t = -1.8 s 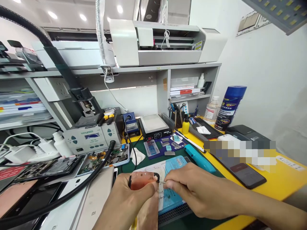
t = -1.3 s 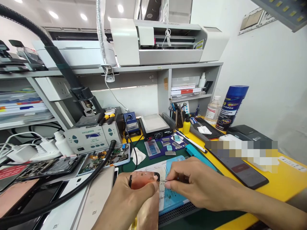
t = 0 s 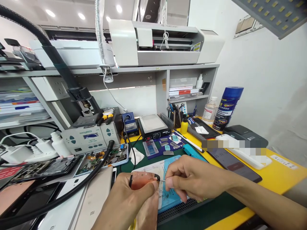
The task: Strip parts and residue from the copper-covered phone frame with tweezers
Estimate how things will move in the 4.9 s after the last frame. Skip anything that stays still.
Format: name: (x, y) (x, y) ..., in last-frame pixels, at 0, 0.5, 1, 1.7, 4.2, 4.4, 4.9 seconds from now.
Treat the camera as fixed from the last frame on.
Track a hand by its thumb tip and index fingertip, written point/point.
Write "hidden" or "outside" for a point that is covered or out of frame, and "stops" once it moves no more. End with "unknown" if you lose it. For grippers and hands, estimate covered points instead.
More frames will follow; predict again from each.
copper-covered phone frame: (146, 208) (146, 207) (145, 209) (145, 209) (123, 170) (121, 169) (123, 168)
metal tweezers: (166, 181) (176, 175) (185, 184) (186, 183) hidden hidden hidden
left hand: (159, 182)/(149, 193) (162, 180)/(145, 193) (163, 182)/(149, 196) (156, 180)/(147, 192) (160, 151)/(156, 150) (157, 155)/(155, 152) unknown
right hand: (166, 184)/(172, 196) (167, 181)/(173, 185) (166, 182)/(166, 192) (164, 177)/(168, 193) (169, 157)/(169, 163) (168, 158)/(168, 165) (167, 158)/(169, 169)

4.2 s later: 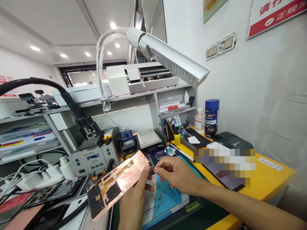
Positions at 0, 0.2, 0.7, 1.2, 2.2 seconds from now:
copper-covered phone frame: (118, 183) (117, 183) (118, 182) (120, 181) (146, 193)
right hand: (154, 168)/(156, 174) (154, 169)/(156, 176) (154, 169)/(157, 179) (156, 166)/(157, 174) (160, 166)/(159, 165)

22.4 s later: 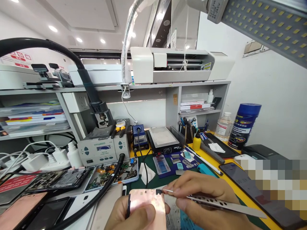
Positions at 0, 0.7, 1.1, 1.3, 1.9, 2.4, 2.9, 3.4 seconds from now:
copper-covered phone frame: hidden hidden outside outside (151, 224) (144, 229) outside outside
metal tweezers: (211, 203) (215, 213) (202, 201) (190, 195) (179, 190) (194, 176) (191, 175) (187, 177)
right hand: (181, 203)/(173, 200) (183, 229)/(176, 219) (177, 215)/(177, 217) (172, 207)/(180, 209) (177, 184)/(176, 185) (176, 186)/(176, 183) (182, 183)/(178, 184) (177, 178)/(181, 182)

